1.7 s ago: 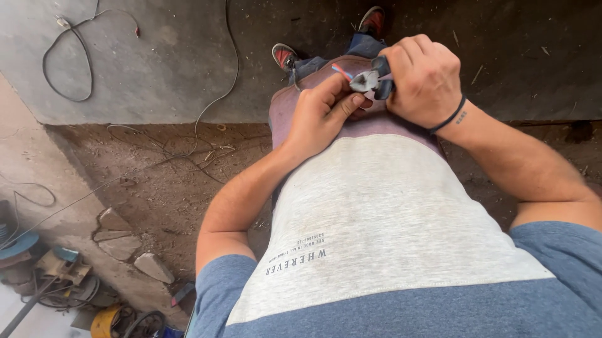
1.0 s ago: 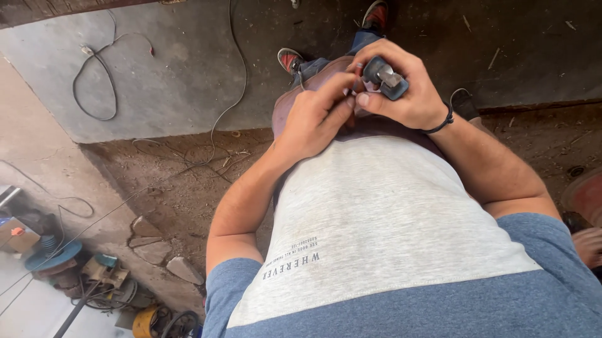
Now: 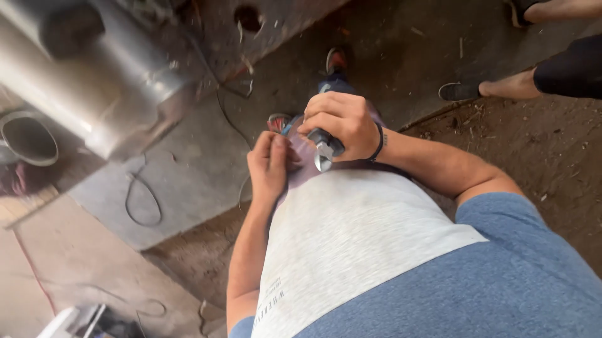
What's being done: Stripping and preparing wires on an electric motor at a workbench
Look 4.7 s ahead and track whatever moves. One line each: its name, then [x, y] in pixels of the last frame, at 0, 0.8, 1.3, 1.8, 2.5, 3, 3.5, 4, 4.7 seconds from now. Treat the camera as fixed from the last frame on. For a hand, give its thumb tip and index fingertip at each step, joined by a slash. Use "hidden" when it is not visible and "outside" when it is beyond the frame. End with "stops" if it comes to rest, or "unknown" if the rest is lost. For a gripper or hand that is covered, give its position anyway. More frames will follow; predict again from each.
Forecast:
blue-handled cutting pliers: [325, 148] [351, 77] [319, 100] [307, 114] [302, 120] [308, 123] [310, 132] [312, 127] [379, 53]
gray power cable with red and blue wires: [284, 135] [321, 103] [293, 122] [278, 136] [271, 136] [281, 142] [288, 154] [288, 136] [267, 114]
left hand: [279, 136]/[289, 143] [330, 102]/[334, 102] [302, 121]/[306, 116] [291, 136]/[293, 128] [278, 138]/[286, 149] [292, 145]/[290, 148] [296, 153]/[294, 149] [299, 137]/[300, 141] [273, 116]/[282, 117]
right hand: [298, 132]/[303, 129] [361, 84]/[328, 60] [303, 112]/[304, 72] [293, 110]/[299, 91] [287, 111]/[286, 91] [292, 115]/[293, 97] [297, 116]/[297, 110] [300, 138]/[298, 111] [360, 76]/[371, 47]

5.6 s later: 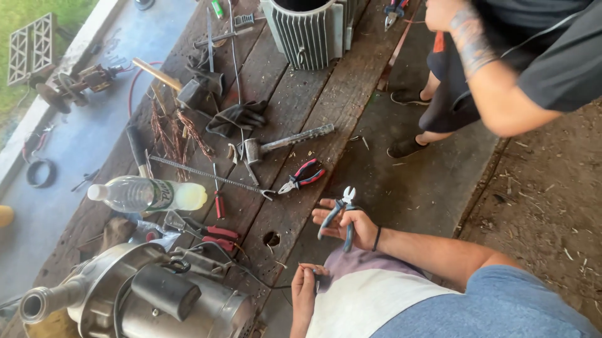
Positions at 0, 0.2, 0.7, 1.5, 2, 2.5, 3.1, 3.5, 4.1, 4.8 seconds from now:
blue-handled cutting pliers: [340, 214] [347, 212] [333, 225] [333, 269] [331, 275] [329, 280] [333, 281] [330, 281] [333, 281] [345, 263]
gray power cable with red and blue wires: [309, 272] [307, 264] [303, 263] [320, 284] [323, 293] [330, 301] [331, 304] [330, 302] [328, 298] [336, 275]
left hand: [307, 268]/[318, 273] [307, 261]/[321, 268] [291, 259]/[301, 259] [318, 283]/[325, 282] [321, 290]/[326, 289] [325, 295]/[330, 302] [327, 297]/[334, 306] [329, 298]/[331, 300] [327, 293]/[331, 296] [335, 270]/[336, 277]
right hand: [342, 225]/[323, 204] [344, 222]/[324, 212] [335, 250]/[323, 237] [336, 283]/[318, 256] [334, 291]/[318, 264] [325, 281]/[315, 265] [325, 275]/[324, 269] [334, 301]/[315, 265] [332, 296]/[321, 273] [336, 277]/[338, 262]

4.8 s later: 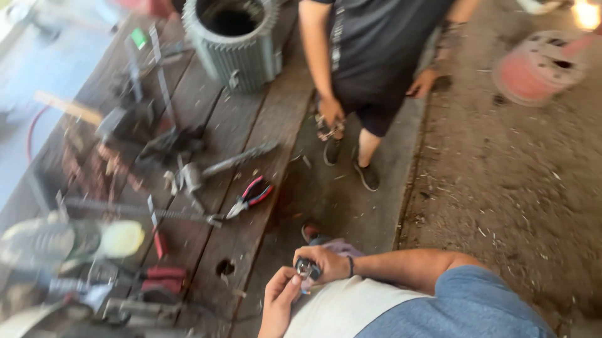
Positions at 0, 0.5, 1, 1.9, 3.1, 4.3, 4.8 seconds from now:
blue-handled cutting pliers: [308, 269] [315, 263] [336, 207] [218, 238] stops
gray power cable with red and blue wires: [300, 283] [307, 276] [290, 284] [257, 298] [296, 264] [297, 265] [292, 275]
left hand: [299, 278]/[300, 285] [307, 269]/[306, 276] [256, 323]/[264, 327] [261, 296]/[262, 289] [303, 258]/[300, 261] [301, 260]/[302, 259] [294, 273]/[296, 272]
right hand: [301, 286]/[300, 270] [307, 279]/[303, 264] [330, 225]/[328, 207] [268, 287]/[260, 285] [314, 246]/[317, 245] [242, 70]/[246, 87] unknown

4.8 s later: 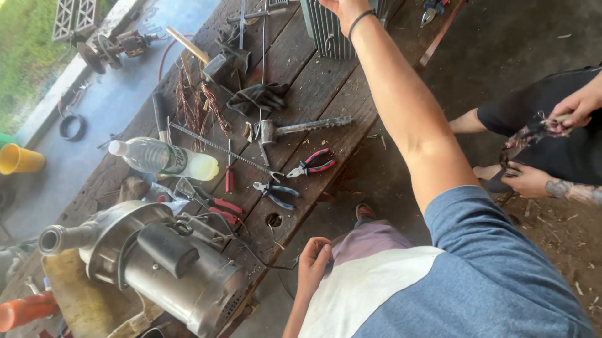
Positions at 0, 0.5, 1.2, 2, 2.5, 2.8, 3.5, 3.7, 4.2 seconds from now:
gray power cable with red and blue wires: [325, 246] [327, 247] [325, 247] [334, 237] [328, 242] [332, 239] [333, 244] [325, 241] [327, 235]

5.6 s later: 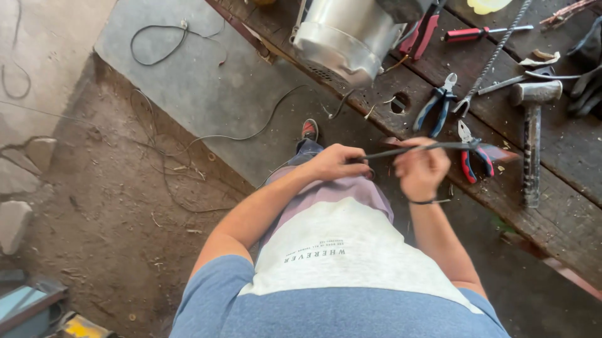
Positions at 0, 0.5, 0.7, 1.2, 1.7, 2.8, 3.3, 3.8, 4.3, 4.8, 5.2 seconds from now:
gray power cable with red and blue wires: [376, 155] [356, 138] [320, 89] outside outside [345, 140] [330, 148] [343, 207] [333, 208] [326, 196] [327, 211]
left hand: [369, 170]/[368, 170] [265, 120]/[263, 124] [214, 55]/[231, 60] outside outside [318, 154]/[347, 159] [328, 161]/[339, 154] [344, 214]/[345, 207] [327, 205]/[334, 209] [321, 206]/[329, 207] [321, 216]/[328, 217]

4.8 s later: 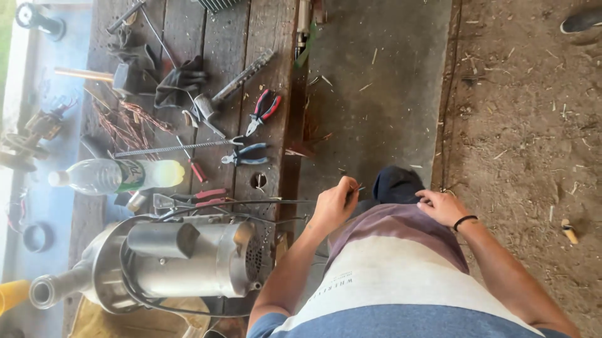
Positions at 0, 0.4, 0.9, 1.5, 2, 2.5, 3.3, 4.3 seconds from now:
gray power cable with red and blue wires: [346, 195] [356, 188] [367, 179] [368, 197] [362, 189] [359, 181] [369, 190] [372, 193]
left hand: [356, 194]/[353, 187] [363, 190]/[360, 184] [376, 176]/[372, 173] [369, 198]/[367, 196] [356, 199]/[362, 191] [348, 193]/[359, 184] [371, 194]/[371, 188] [364, 195]/[369, 194]
right hand: [420, 206]/[417, 194] [429, 194]/[425, 183] [396, 173]/[388, 162] [378, 190]/[374, 187] [374, 180]/[373, 180] [363, 172]/[367, 179] [372, 191]/[370, 185] [376, 187]/[380, 188]

